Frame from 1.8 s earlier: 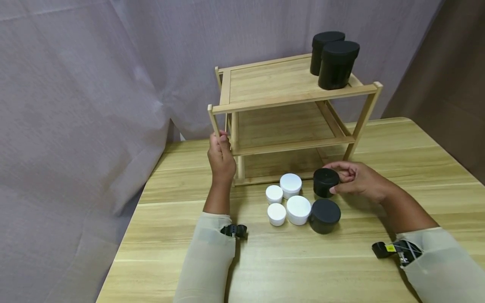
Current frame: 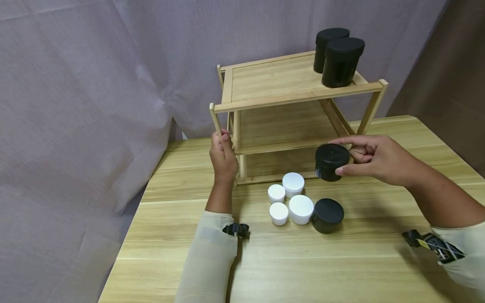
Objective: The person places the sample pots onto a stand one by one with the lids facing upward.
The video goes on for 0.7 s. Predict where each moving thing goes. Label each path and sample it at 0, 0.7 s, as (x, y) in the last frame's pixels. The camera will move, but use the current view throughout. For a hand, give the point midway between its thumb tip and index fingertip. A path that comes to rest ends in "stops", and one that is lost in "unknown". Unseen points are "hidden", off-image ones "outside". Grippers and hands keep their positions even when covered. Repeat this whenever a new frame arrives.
small black pot with lid: (332, 162) (337, 137)
right hand: (340, 158) (347, 134)

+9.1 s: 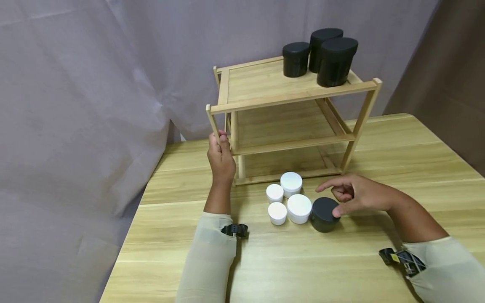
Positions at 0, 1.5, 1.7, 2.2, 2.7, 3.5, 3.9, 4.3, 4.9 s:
medium black pot with lid: (324, 215) (329, 213) (330, 212) (332, 202) (331, 190) (332, 176) (331, 171) (331, 168) (331, 160)
right hand: (332, 202) (338, 209) (340, 209) (341, 198) (338, 184) (337, 172) (337, 167) (335, 164) (337, 156)

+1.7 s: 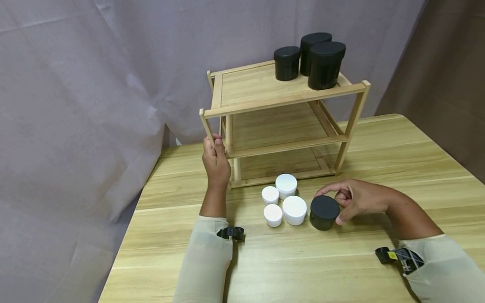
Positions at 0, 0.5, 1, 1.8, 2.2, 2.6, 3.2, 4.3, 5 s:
medium black pot with lid: (324, 212) (326, 202) (324, 190) (325, 177) (324, 172) (323, 169) (324, 161) (323, 146) (313, 143)
right hand: (334, 209) (335, 198) (332, 184) (330, 172) (330, 167) (328, 164) (329, 156) (330, 139) (321, 137)

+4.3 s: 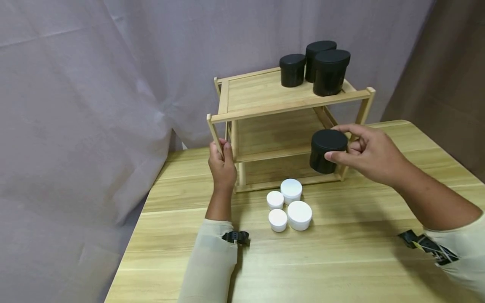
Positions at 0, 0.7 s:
medium black pot with lid: (328, 151) (318, 147)

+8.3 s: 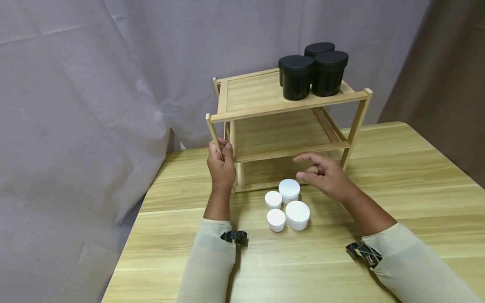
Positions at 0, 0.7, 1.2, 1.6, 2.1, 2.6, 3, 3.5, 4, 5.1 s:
white pot with lid: (289, 190) (289, 190) (289, 190) (289, 190) (290, 191) (289, 191) (290, 191) (292, 191) (293, 189) (293, 178)
right hand: (304, 169) (306, 172) (303, 179) (301, 185) (300, 188) (299, 189) (299, 190) (301, 191) (302, 188) (301, 175)

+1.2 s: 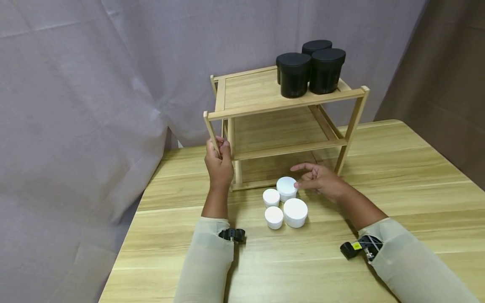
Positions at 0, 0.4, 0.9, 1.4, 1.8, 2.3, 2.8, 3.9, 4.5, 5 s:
white pot with lid: (286, 189) (286, 189) (287, 189) (287, 189) (288, 189) (289, 189) (291, 187) (291, 176) (287, 173) (286, 169)
right hand: (300, 177) (299, 183) (298, 186) (296, 187) (297, 188) (299, 188) (300, 186) (299, 173) (295, 171) (294, 167)

